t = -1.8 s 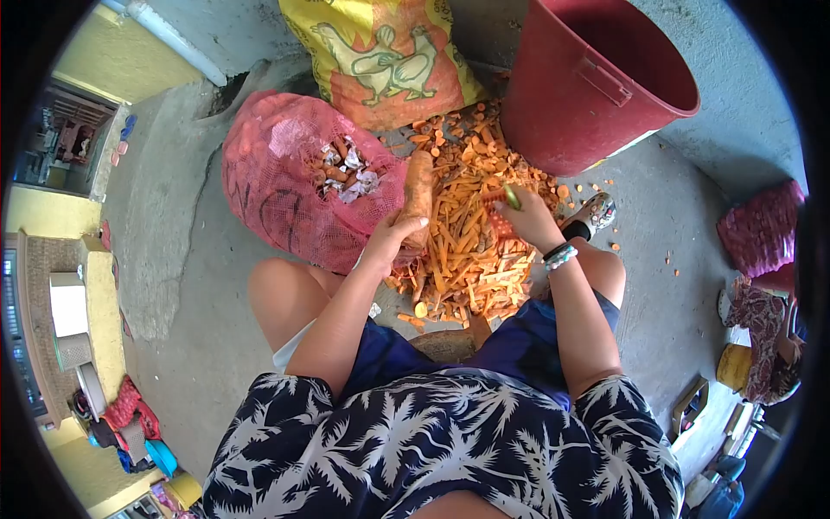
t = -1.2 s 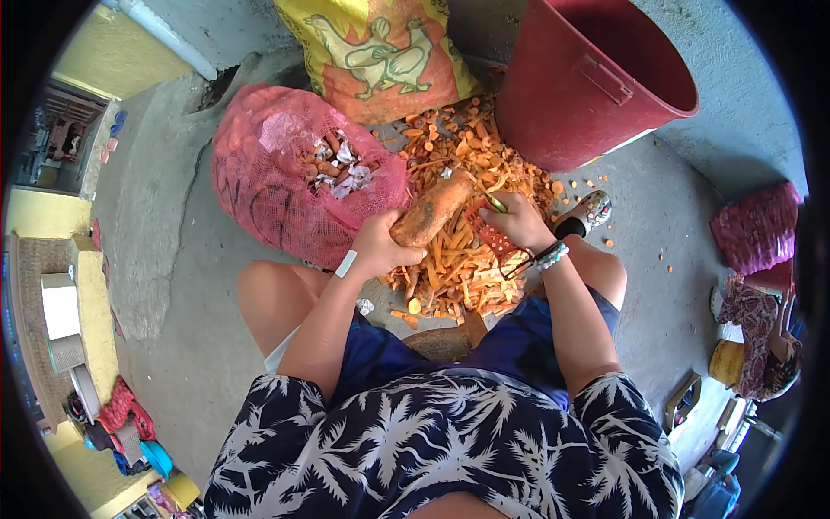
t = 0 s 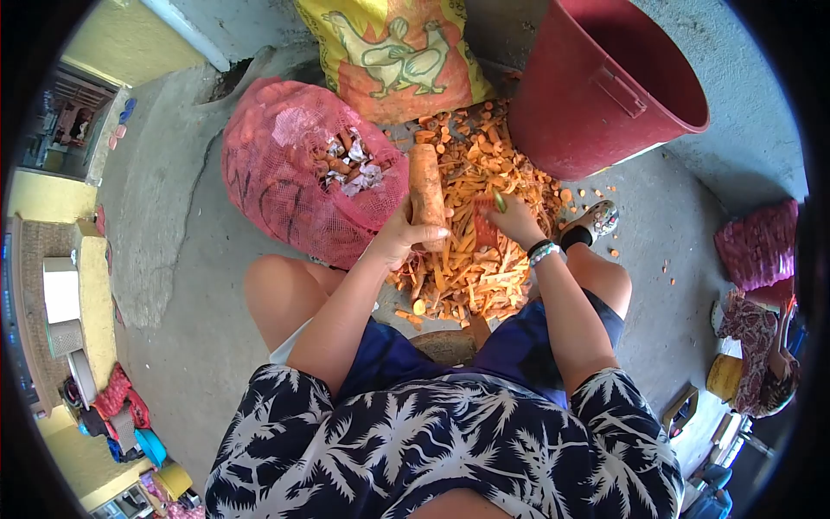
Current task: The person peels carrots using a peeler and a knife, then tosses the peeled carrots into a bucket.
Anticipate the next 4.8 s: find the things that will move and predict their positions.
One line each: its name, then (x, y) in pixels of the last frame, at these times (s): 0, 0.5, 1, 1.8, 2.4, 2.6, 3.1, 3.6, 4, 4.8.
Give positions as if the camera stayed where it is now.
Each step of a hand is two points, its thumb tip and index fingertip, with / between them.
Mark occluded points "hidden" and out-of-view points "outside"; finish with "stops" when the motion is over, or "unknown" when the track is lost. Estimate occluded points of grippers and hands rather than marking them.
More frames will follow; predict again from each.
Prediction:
large carrot: (427, 197) (422, 189) (429, 215) (448, 205) (444, 214) (448, 219) (448, 221) (429, 209) (435, 206) (443, 218)
orange plastic peeler: (486, 226) (477, 243) (500, 230) (500, 241) (497, 248) (497, 248) (502, 243) (476, 248) (481, 241) (464, 192)
green-handled knife: (499, 201) (494, 213) (513, 188) (498, 205) (488, 210) (488, 212) (492, 204) (471, 208) (474, 202) (499, 181)
left hand: (442, 230)/(439, 200) (412, 181)/(418, 173) (400, 244)/(406, 226) (436, 250)/(439, 227) (427, 258)/(422, 232) (430, 263)/(430, 234) (438, 273)/(445, 248) (420, 235)/(400, 211) (428, 240)/(416, 221) (441, 244)/(433, 232)
right hand: (483, 212)/(491, 205) (483, 209)/(458, 207) (497, 193)/(476, 199) (488, 211)/(493, 212) (481, 218)/(487, 218) (483, 220)/(487, 217) (482, 216)/(486, 211) (463, 219)/(476, 221) (466, 213)/(476, 216) (475, 184)/(485, 168)

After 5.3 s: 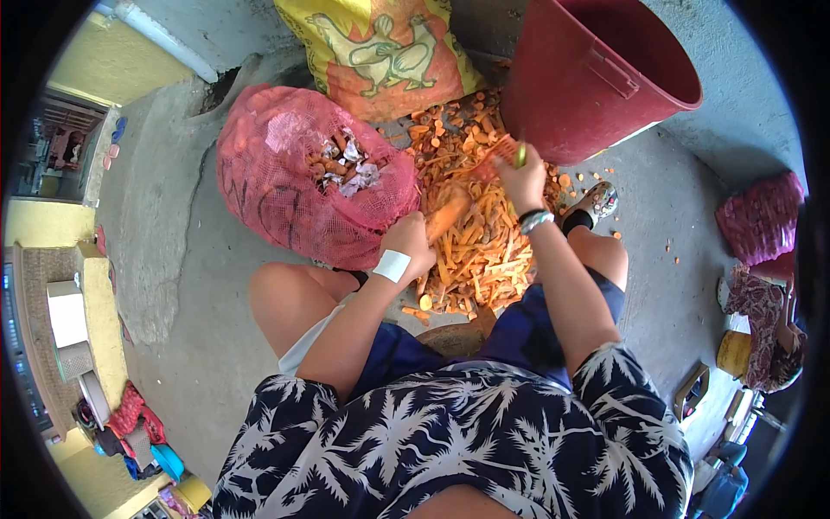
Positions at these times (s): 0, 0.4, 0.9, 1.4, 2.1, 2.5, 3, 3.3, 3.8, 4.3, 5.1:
large carrot: (441, 218) (445, 222) (450, 220) (436, 204) (446, 212) (442, 206) (441, 199) (446, 194) (442, 200) stops
orange plastic peeler: (493, 161) (523, 151) (489, 167) (496, 162) (541, 142) (523, 137) (542, 138) (499, 169) (475, 186) (473, 181) (493, 162)
green-handled knife: (520, 154) (540, 145) (514, 154) (533, 169) (571, 145) (554, 143) (571, 152) (518, 170) (509, 174) (508, 171) (525, 167)
left hand: (425, 250)/(416, 230) (417, 253)/(414, 232) (416, 249)/(418, 232) (437, 240)/(433, 231) (441, 253)/(441, 234) (436, 247)/(445, 232) (431, 245)/(455, 223) (421, 245)/(465, 220) (446, 244)/(435, 219) (444, 243)/(443, 226) (441, 240)/(435, 234)
right hand: (501, 162)/(513, 149) (527, 144)/(536, 137) (501, 161)/(508, 154) (502, 160)/(516, 148) (548, 135)/(558, 135) (528, 136)/(540, 130) (550, 136)/(557, 138) (512, 149)/(492, 142) (495, 161)/(482, 159) (478, 172)/(497, 147) (493, 163)/(507, 152)

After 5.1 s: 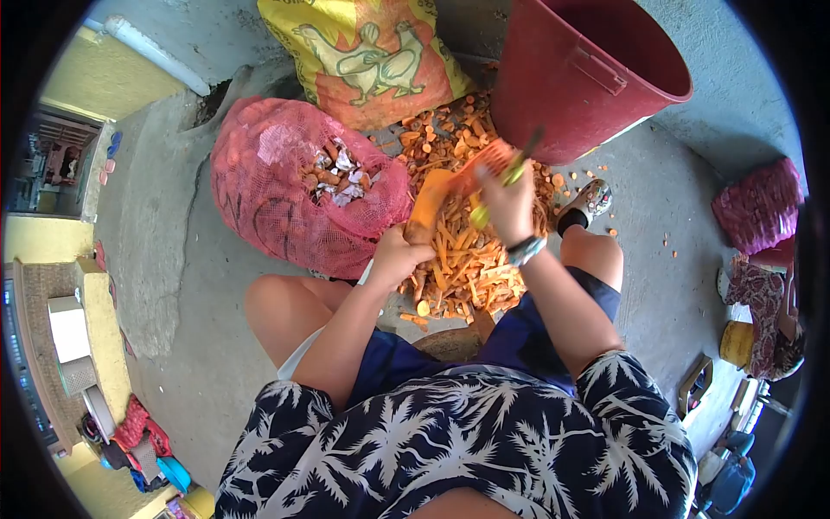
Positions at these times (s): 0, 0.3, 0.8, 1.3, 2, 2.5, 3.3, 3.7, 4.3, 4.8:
large carrot: (429, 208) (433, 215) (429, 210) (428, 207) (439, 217) (426, 235) (426, 221) (429, 228) (427, 231) (423, 234)
orange plastic peeler: (480, 167) (535, 139) (493, 159) (470, 180) (494, 159) (506, 160) (472, 176) (467, 177) (492, 163) (521, 157)
green-handled knife: (512, 171) (564, 150) (533, 164) (513, 178) (536, 158) (538, 163) (517, 178) (515, 179) (523, 170) (550, 163)
left hand: (431, 248)/(425, 242) (433, 258)/(428, 254) (422, 245)/(425, 243) (424, 245)/(433, 240) (435, 272)/(437, 259) (462, 266)/(453, 222) (439, 230)/(430, 203) (447, 233)/(438, 202) (445, 240)/(436, 207) (441, 244)/(436, 212)
right hand: (480, 169)/(493, 157) (537, 133)/(551, 137) (499, 156)/(513, 148) (475, 176)/(488, 160) (503, 152)/(517, 149) (513, 154)/(517, 152) (485, 170)/(496, 165) (475, 171)/(492, 156) (496, 158)/(510, 152) (523, 152)/(536, 151)

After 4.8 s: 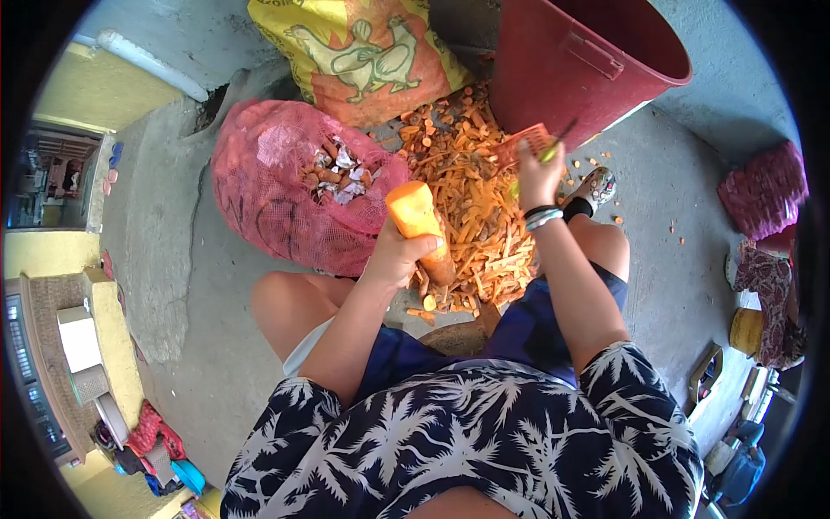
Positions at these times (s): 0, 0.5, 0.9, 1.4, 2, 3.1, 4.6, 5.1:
large carrot: (420, 230) (415, 225) (434, 247) (426, 242) (422, 218) (396, 208) (472, 215) (448, 239)
orange plastic peeler: (519, 147) (501, 151) (507, 134) (516, 134) (451, 182) (526, 148) (523, 179) (476, 159)
green-handled knife: (549, 152) (539, 160) (530, 139) (544, 135) (495, 181) (555, 162) (524, 198) (510, 139)
left hand: (438, 238)/(433, 206) (416, 217)/(424, 195) (449, 250)/(452, 224) (440, 244)/(445, 223) (384, 190)/(417, 180) (356, 188)/(374, 178) (455, 249)/(466, 222) (466, 264)/(459, 224)
right hand: (521, 142)/(533, 140) (512, 143)/(518, 142) (498, 136)/(517, 123) (507, 128)/(526, 119) (457, 182)/(468, 173) (530, 149)/(536, 151) (527, 165)/(514, 159) (479, 157)/(492, 133)

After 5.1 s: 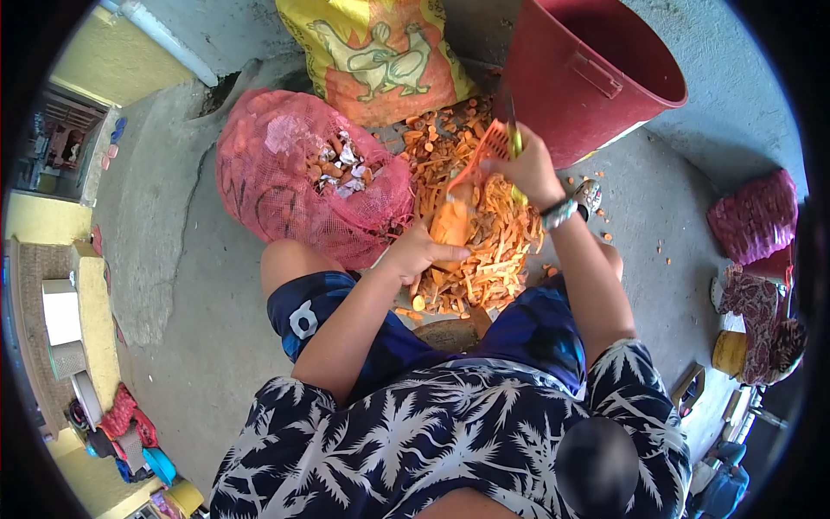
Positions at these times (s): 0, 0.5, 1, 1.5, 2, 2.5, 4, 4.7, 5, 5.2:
large carrot: (451, 227) (447, 223) (435, 211) (436, 206) (434, 214) (436, 210) (442, 217) stops
orange plastic peeler: (482, 156) (508, 124) (521, 133) (471, 156) (533, 96) (476, 156) (533, 121) (482, 161) (474, 182) (496, 157)
green-handled knife: (515, 140) (528, 118) (549, 125) (514, 147) (568, 94) (517, 155) (565, 116) (511, 154) (505, 180) (523, 155)
left hand: (467, 250)/(462, 215) (444, 258)/(440, 231) (441, 245)/(431, 224) (441, 246)/(446, 208) (435, 250)/(440, 213) (453, 245)/(451, 213) (445, 257)/(451, 222) (438, 259)/(427, 230) (438, 253)/(427, 231) (437, 250)/(421, 236)
right hand: (485, 154)/(499, 133) (508, 126)/(522, 112) (525, 130)/(541, 120) (471, 160)/(485, 127) (535, 92)/(551, 79) (477, 164)/(490, 136) (532, 111)/(547, 99) (486, 158)/(498, 136) (470, 179)/(489, 155) (497, 157)/(515, 142)

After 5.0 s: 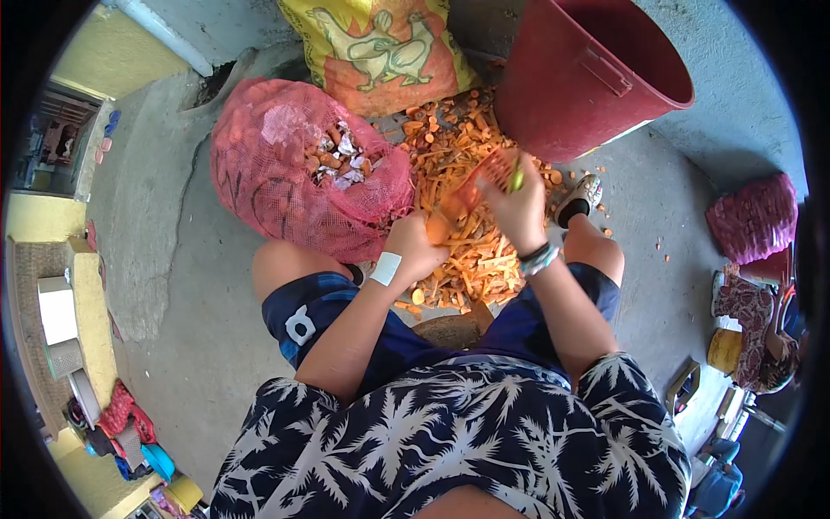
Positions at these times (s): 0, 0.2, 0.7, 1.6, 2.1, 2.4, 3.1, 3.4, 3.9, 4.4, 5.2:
large carrot: (449, 215) (448, 216) (453, 215) (446, 212) (444, 198) (452, 208) (418, 196) (422, 199) stops
orange plastic peeler: (484, 179) (505, 152) (484, 178) (539, 152) (506, 169) (517, 145) (517, 165) (475, 215) hidden hidden (499, 200)
green-handled knife: (516, 178) (532, 151) (517, 173) (571, 163) (546, 165) (551, 154) (548, 170) (466, 197) (452, 188) (448, 198) (505, 168)
left hand: (444, 251)/(432, 228) (443, 248)/(426, 233) (449, 249)/(436, 219) (452, 242)/(455, 212) (467, 246)/(445, 198) (455, 254)/(443, 201) (397, 179)/(428, 168) (440, 204)/(438, 194) (444, 203)/(439, 201) (443, 201)/(438, 197) (446, 203)/(429, 189)
right hand: (480, 176)/(500, 152) (506, 152)/(524, 137) (486, 170)/(502, 149) (544, 149)/(559, 141) (515, 159)/(525, 142) (518, 149)/(535, 134) (520, 161)/(529, 153) (476, 207)/(471, 187) (469, 196)/(464, 184) (463, 200)/(461, 189) (508, 180)/(505, 162)

